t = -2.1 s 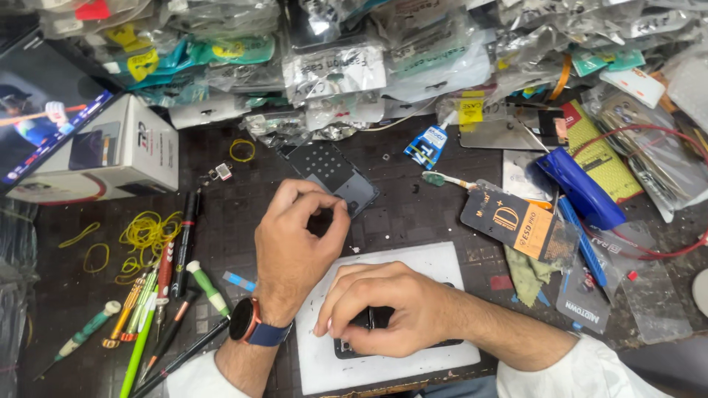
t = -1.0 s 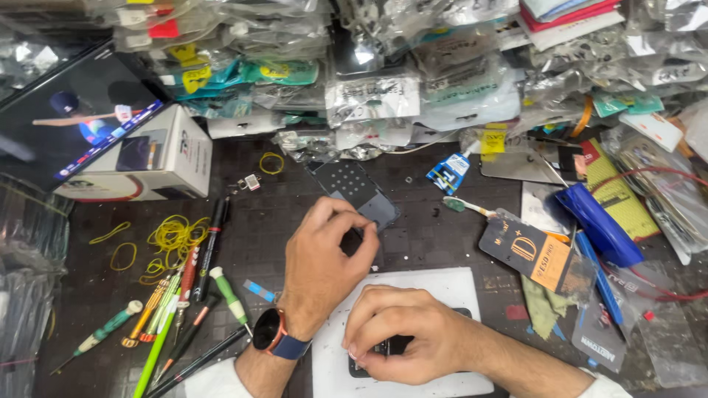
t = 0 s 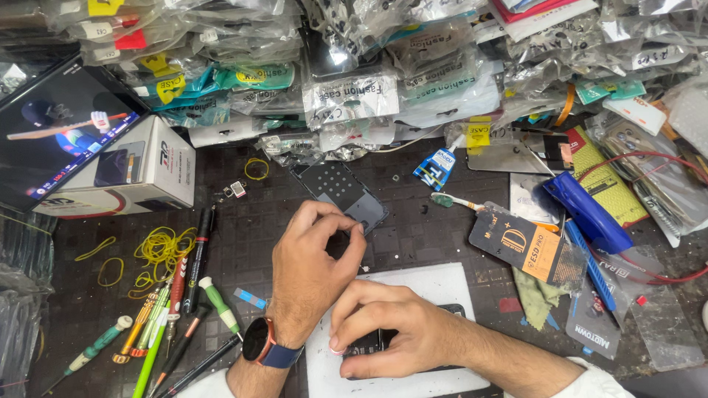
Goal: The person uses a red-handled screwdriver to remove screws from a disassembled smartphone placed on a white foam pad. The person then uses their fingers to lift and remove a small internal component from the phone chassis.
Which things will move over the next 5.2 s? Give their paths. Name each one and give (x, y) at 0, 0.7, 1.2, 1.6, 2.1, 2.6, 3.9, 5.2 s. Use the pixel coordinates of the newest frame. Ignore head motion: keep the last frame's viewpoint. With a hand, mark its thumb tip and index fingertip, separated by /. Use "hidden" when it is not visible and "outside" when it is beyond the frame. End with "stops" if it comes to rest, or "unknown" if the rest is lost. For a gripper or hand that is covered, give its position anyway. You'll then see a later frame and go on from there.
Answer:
red-handled screwdriver: (336, 345) (330, 348) (329, 356) (336, 342) (346, 315) (346, 308) (333, 337) (338, 331)
right hand: (348, 370)/(343, 344) (344, 356)/(334, 347) (344, 366)/(334, 362) (344, 359)/(341, 346) (358, 321)/(356, 305) (355, 313)/(354, 293) (337, 351)/(334, 333) (344, 351)/(346, 332)

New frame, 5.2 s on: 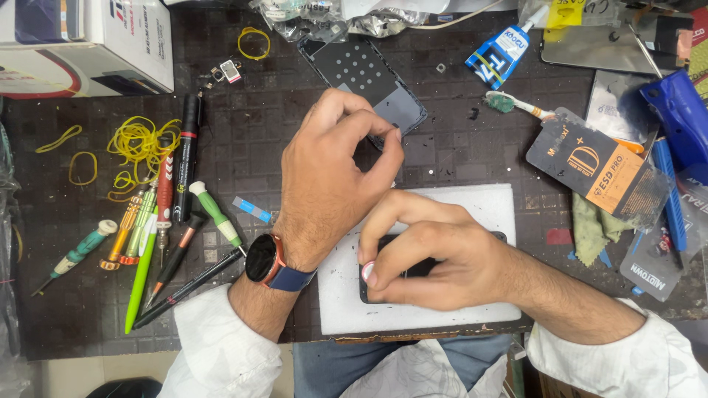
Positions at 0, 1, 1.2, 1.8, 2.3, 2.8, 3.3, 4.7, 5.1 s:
red-handled screwdriver: (368, 271) (370, 262) (370, 265) (374, 258) (371, 266) (377, 259) (378, 263) (378, 263) (380, 257)
right hand: (374, 293)/(380, 275) (371, 275)/(371, 260) (370, 289)/(377, 268) (379, 269)/(381, 261) (372, 287)/(382, 265) (370, 276)/(383, 255) (375, 272)/(383, 264) (373, 281)/(388, 266) (373, 275)/(390, 255)

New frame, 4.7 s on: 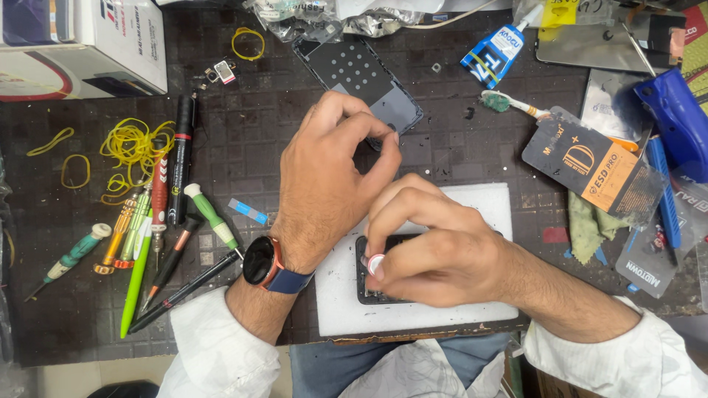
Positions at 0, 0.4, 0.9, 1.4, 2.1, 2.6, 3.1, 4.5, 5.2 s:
red-handled screwdriver: (375, 264) (378, 259) (373, 253) (368, 263) (431, 160) (454, 114) (466, 111) (467, 113) (473, 111)
left hand: (395, 140)/(383, 140) (395, 140)/(383, 140) (393, 140)/(382, 140) (393, 140)/(382, 140) (391, 145)/(384, 142) (407, 167)/(397, 150) (400, 155)/(394, 150) (406, 159)/(406, 150) (415, 164)/(406, 151)
right hand: (371, 282)/(385, 268) (371, 277)/(387, 257) (374, 274)/(384, 259) (372, 283)/(378, 267) (441, 159)/(473, 126) (468, 102)/(509, 65) (478, 97)/(526, 62) (480, 99)/(526, 69) (483, 98)/(530, 64)

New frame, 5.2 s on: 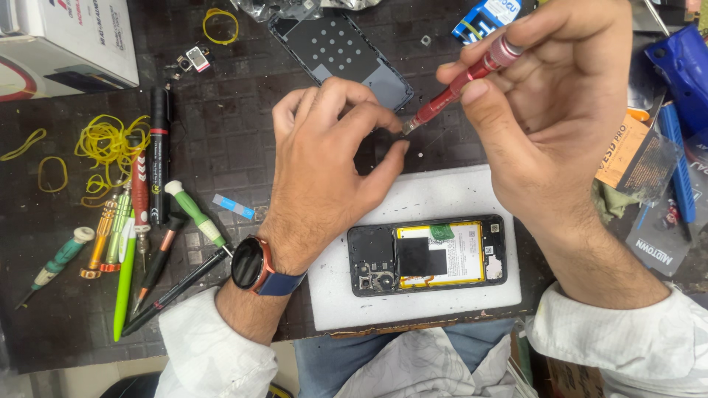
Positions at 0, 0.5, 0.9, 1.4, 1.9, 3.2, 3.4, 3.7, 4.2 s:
red-handled screwdriver: (458, 87) (459, 88) (457, 91) (364, 279) (361, 282) (356, 305) (345, 314) (338, 327) (341, 342)
left hand: (400, 149)/(389, 135) (395, 144)/(389, 136) (382, 129)/(383, 109) (371, 118)/(365, 102) (375, 123)/(368, 108) (375, 121)/(366, 106) stops
right hand: (469, 71)/(520, 28) (472, 74)/(524, 35) (470, 76)/(518, 37) (363, 297)/(372, 270) (360, 305)/(366, 277) (359, 324)/(362, 307) (358, 332)/(358, 322) (355, 335)/(355, 331) (362, 332)/(360, 345)

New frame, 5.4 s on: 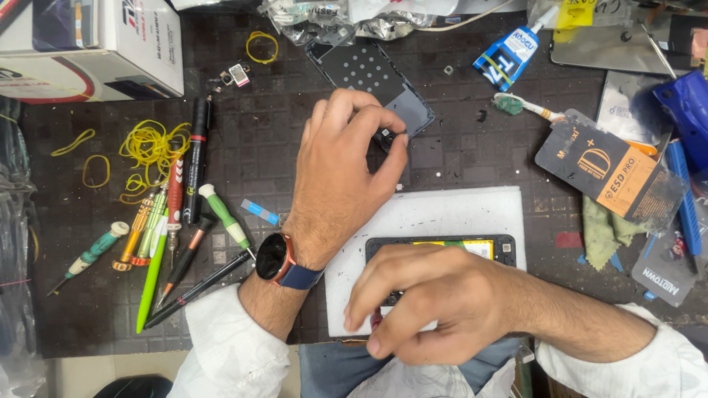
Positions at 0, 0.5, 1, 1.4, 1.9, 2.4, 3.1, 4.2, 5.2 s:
red-handled screwdriver: (376, 321) (370, 333) (368, 335) (370, 323) (363, 319) (366, 319) (367, 320) (365, 316) (358, 318)
right hand: (384, 342)/(381, 344) (380, 358)/(373, 358) (373, 349)/(375, 345) (378, 333)/(378, 330) (374, 335)/(374, 325) (368, 335)/(371, 325) (375, 330)/(381, 323) (374, 336)/(373, 329) (363, 334)/(358, 323)

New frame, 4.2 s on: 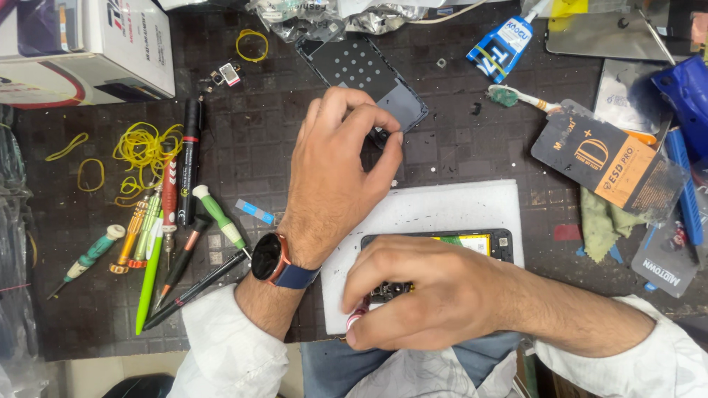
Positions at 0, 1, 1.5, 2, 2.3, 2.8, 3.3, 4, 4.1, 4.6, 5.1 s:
red-handled screwdriver: (357, 317) (349, 319) (357, 312) (362, 319) (366, 306) (369, 295) (365, 298) (374, 321) (373, 320) (365, 316) (368, 307)
right hand: (366, 337)/(364, 331) (355, 335)/(349, 325) (369, 330)/(368, 322) (368, 328)/(370, 320) (375, 306)/(362, 297) (372, 298)/(365, 281) (367, 304)/(362, 284) (375, 338)/(383, 313) (374, 327)/(376, 311) (379, 322)/(373, 317) (377, 321)/(376, 317)

